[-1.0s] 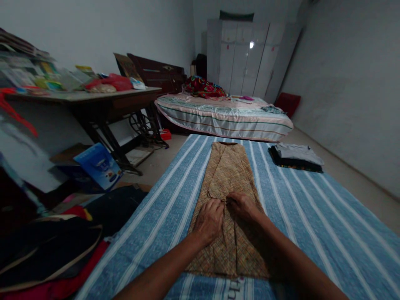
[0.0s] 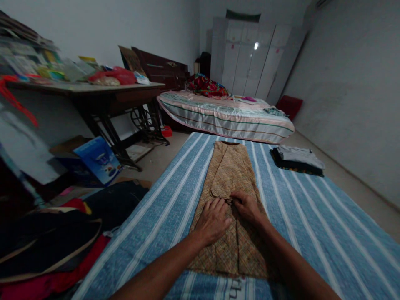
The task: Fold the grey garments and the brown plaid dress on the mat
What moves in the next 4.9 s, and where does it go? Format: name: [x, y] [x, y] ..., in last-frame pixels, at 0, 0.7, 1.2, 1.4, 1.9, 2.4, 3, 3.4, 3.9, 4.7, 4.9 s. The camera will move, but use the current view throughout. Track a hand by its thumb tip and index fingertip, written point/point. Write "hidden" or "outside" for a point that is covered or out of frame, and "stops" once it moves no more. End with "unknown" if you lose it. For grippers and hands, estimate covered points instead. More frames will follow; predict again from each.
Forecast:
left hand: [230, 219]/[229, 206] [229, 219]/[228, 208] [221, 209]/[224, 215] [221, 209]/[224, 216] [225, 211]/[231, 209] [231, 219]/[232, 206] [232, 245]/[233, 223] [230, 258]/[234, 234] [224, 277]/[233, 253] [227, 276]/[231, 268] [227, 278]/[231, 268]
right hand: [235, 201]/[229, 197] [236, 203]/[228, 198] [231, 201]/[229, 199] [231, 202]/[229, 201] [232, 199]/[229, 200] [232, 200]/[229, 200] [241, 222]/[237, 216] [242, 252]/[237, 238] [250, 278]/[242, 262] [248, 269]/[240, 263] [242, 279]/[239, 261]

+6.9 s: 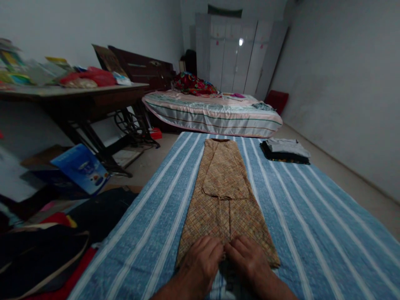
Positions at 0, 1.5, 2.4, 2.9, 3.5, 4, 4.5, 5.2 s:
left hand: [213, 261]/[223, 259] [230, 253]/[236, 252] unknown
right hand: [231, 253]/[223, 253] [242, 261]/[237, 259] [243, 179]/[246, 180] [246, 179]/[246, 182] [246, 171]/[246, 174] [254, 184]/[253, 186] unknown

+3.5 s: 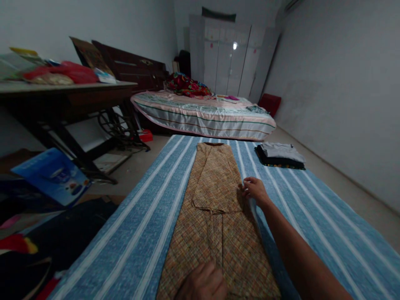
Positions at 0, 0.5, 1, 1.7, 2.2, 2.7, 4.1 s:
left hand: [224, 286]/[218, 294] [223, 284]/[220, 296] [218, 290]/[219, 295] [219, 285]/[218, 293] [224, 281]/[218, 291] [225, 277]/[217, 282] [223, 275]/[216, 281]
right hand: [241, 180]/[241, 183] [250, 196]/[248, 197] unknown

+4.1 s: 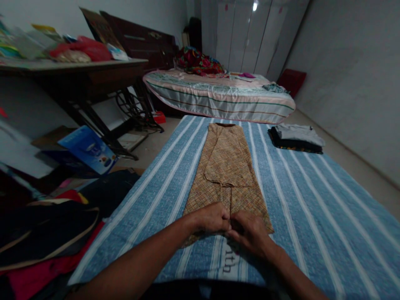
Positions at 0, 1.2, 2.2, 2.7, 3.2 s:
left hand: [228, 231]/[222, 233] [225, 229]/[227, 209] [224, 234]/[228, 195] [223, 236]/[230, 197] [226, 235]/[232, 197]
right hand: [229, 231]/[233, 227] [222, 234]/[222, 229] [222, 235]/[226, 237] [225, 234]/[227, 236] [224, 234]/[224, 234]

